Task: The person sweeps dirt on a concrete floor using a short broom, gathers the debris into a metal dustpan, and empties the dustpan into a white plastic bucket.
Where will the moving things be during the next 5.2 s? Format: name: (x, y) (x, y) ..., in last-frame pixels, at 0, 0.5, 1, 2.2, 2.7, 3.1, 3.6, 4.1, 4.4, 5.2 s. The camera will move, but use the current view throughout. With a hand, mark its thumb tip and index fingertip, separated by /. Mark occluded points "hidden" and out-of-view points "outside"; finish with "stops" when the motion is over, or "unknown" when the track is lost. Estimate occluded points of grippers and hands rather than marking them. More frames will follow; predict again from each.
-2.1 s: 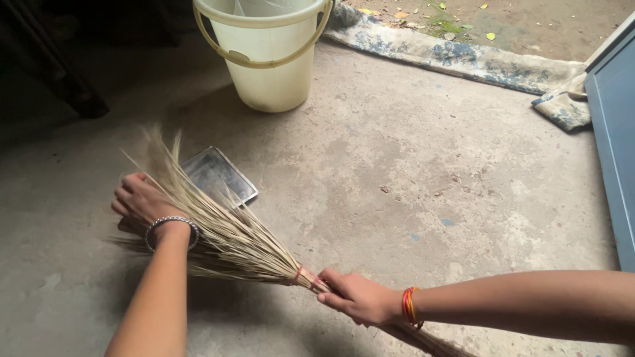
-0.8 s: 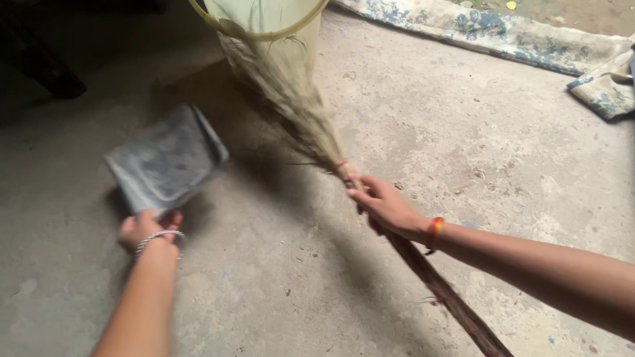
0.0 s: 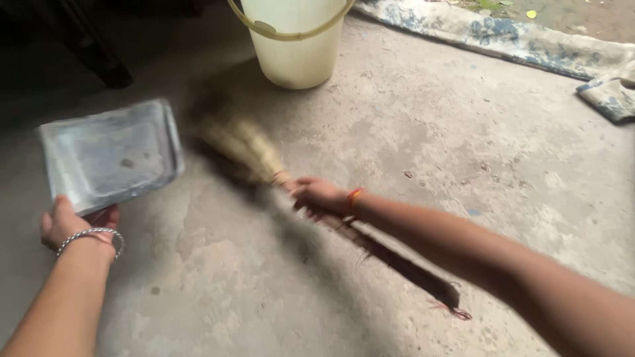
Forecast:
short straw broom: (284, 180) (359, 174) (371, 179) (411, 146) (359, 150) (310, 167) (315, 118) (224, 201) (320, 229) (359, 200)
metal dustpan: (112, 159) (227, 208) (252, 224) (213, 228) (154, 271) (154, 283) (111, 237) (88, 211) (108, 195) (123, 175)
left hand: (62, 198)/(58, 205) (169, 212)/(173, 216) (201, 224)/(200, 226) (162, 245)/(154, 247) (89, 281)/(75, 280) (88, 297)/(75, 295) (39, 279)/(24, 286) (27, 268)/(24, 267) (43, 243)/(38, 240) (51, 202)/(72, 202)
right hand: (293, 194)/(289, 189) (373, 198)/(369, 185) (390, 207)/(384, 186) (425, 176)/(415, 158) (391, 180)/(377, 151) (349, 199)/(332, 174) (359, 145)/(344, 125) (284, 201)/(253, 197) (389, 223)/(361, 211) (399, 220)/(406, 217)

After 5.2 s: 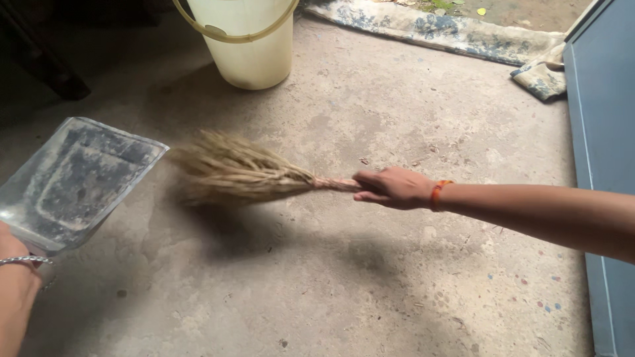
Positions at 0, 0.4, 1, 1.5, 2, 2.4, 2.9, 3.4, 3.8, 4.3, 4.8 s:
short straw broom: (319, 183) (385, 214) (383, 214) (374, 123) (360, 181) (330, 175) (292, 233) (296, 218) (321, 191) (269, 242) (274, 239)
metal dustpan: (79, 183) (93, 194) (104, 202) (100, 206) (177, 242) (183, 241) (182, 245) (166, 248) (156, 254) (152, 261) (150, 257)
left hand: (0, 218)/(26, 216) (20, 223)/(28, 222) (31, 220)/(44, 220) (30, 228)/(47, 228) (124, 246)/(106, 239) (129, 246)/(124, 251) (129, 248)/(123, 253) (111, 259)/(105, 263) (97, 265)/(90, 270) (97, 267)/(88, 272) (93, 269)/(83, 274)
right hand: (358, 199)/(366, 196) (414, 209)/(430, 204) (414, 204)/(425, 192) (405, 145)/(419, 143) (389, 218)/(394, 219) (370, 216)/(354, 180) (347, 270)/(318, 233) (340, 256)/(318, 222) (353, 243)/(341, 205) (329, 288)/(301, 250) (328, 270)/(308, 250)

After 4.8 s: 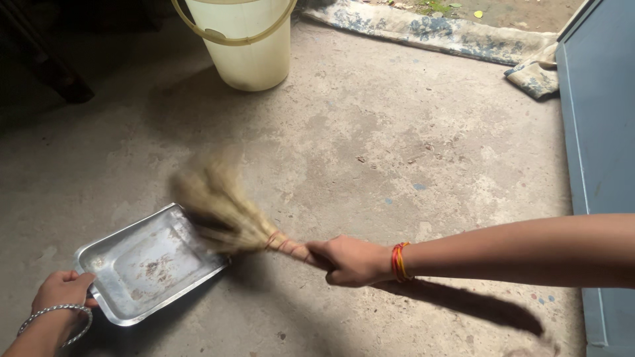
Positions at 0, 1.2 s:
short straw broom: (278, 242) (295, 217)
right hand: (333, 272)/(312, 253) (344, 250)/(324, 225)

